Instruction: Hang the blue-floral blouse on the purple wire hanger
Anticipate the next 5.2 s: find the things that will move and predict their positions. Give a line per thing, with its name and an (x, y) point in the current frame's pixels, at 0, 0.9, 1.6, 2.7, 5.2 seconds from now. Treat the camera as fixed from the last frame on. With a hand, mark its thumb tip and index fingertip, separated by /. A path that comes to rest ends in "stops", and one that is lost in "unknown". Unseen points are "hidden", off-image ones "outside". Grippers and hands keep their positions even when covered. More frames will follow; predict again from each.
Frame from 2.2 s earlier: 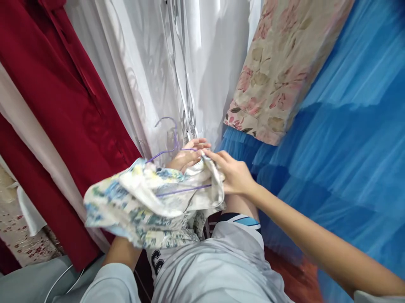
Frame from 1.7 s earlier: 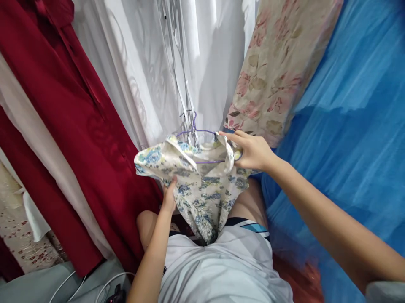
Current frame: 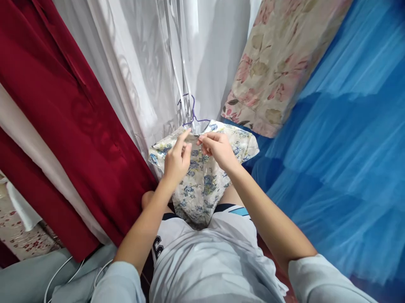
white blouse with blue floral print: (202, 174) (212, 172) (220, 169) (205, 193) (193, 171)
left hand: (192, 148)/(193, 136) (180, 169)/(180, 172) (224, 159)/(224, 150) (169, 186)/(164, 189) (137, 136)/(139, 134)
right hand: (201, 139)/(199, 147) (211, 167)/(210, 175) (214, 176)/(214, 180) (234, 162)/(235, 165) (227, 138)/(222, 142)

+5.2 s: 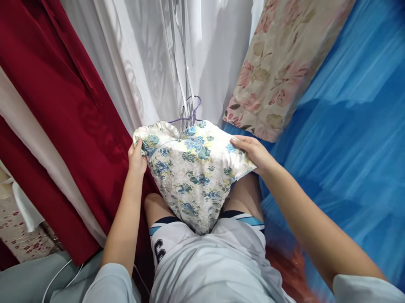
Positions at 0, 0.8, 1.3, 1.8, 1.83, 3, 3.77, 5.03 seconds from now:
white blouse with blue floral print: (196, 173) hidden hidden (186, 177) (185, 177) (194, 173) (195, 176) (203, 177)
purple wire hanger: (192, 120) hidden hidden (185, 137) stops
right hand: (230, 140)/(226, 144) (239, 224)/(209, 204) (232, 210)/(218, 212) (200, 194)/(201, 192) (199, 193)/(200, 192) (196, 191)/(199, 200) (189, 143)/(191, 151) (210, 180)/(213, 186)

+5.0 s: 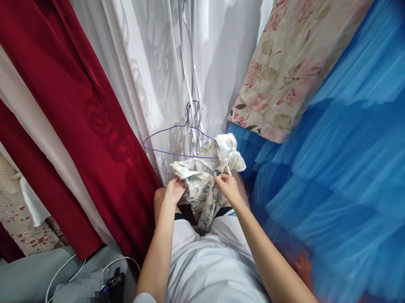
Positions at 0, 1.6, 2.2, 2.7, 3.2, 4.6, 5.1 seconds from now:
white blouse with blue floral print: (208, 178) (201, 182) (202, 180) (201, 174) (202, 177) (147, 217) (170, 203)
purple wire hanger: (186, 141) (186, 141) (186, 141) (186, 141) (186, 141) (160, 172) (191, 165)
right hand: (214, 181)/(218, 187) (214, 137)/(216, 139) (210, 139)/(211, 146) unknown

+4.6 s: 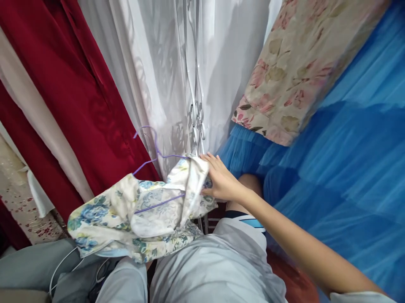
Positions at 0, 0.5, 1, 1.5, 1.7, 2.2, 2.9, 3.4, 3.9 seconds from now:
white blouse with blue floral print: (144, 215) (168, 202) (200, 167) (209, 174) (208, 174) (214, 170) (207, 170) (208, 175) (218, 169)
purple wire hanger: (159, 171) (190, 165) (204, 122) (205, 138) stops
right hand: (202, 191)/(199, 157) (213, 190)/(214, 158) (223, 147)/(226, 133) (230, 178)/(228, 168) (205, 199)/(211, 208) (207, 200)/(209, 207) (210, 145)/(210, 150) (206, 151)/(211, 157) (211, 168)/(212, 173)

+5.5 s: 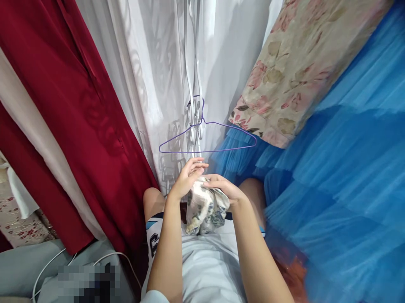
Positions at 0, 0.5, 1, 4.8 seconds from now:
white blouse with blue floral print: (206, 207) (221, 204) (187, 186) (186, 173)
left hand: (204, 169)/(207, 163) (194, 209)/(200, 196) (157, 161)/(158, 158) (179, 192)/(184, 187)

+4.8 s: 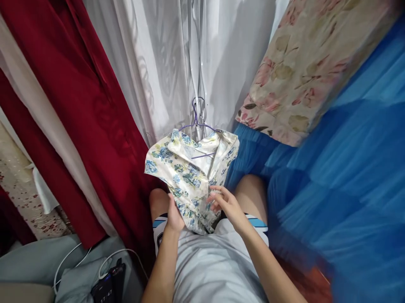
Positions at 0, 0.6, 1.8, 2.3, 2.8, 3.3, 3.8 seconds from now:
white blouse with blue floral print: (192, 175) (193, 179) (201, 177) (191, 176) (209, 186) (215, 214) (212, 181)
left hand: (184, 194)/(190, 188) (183, 206)/(178, 197) (189, 165)/(190, 157) (158, 134)/(162, 136) unknown
right hand: (210, 193)/(208, 191) (202, 190)/(205, 198) (198, 147)/(200, 154) (194, 165)/(198, 170) (198, 189)/(202, 191) (215, 188)/(213, 189) (224, 135)/(225, 136)

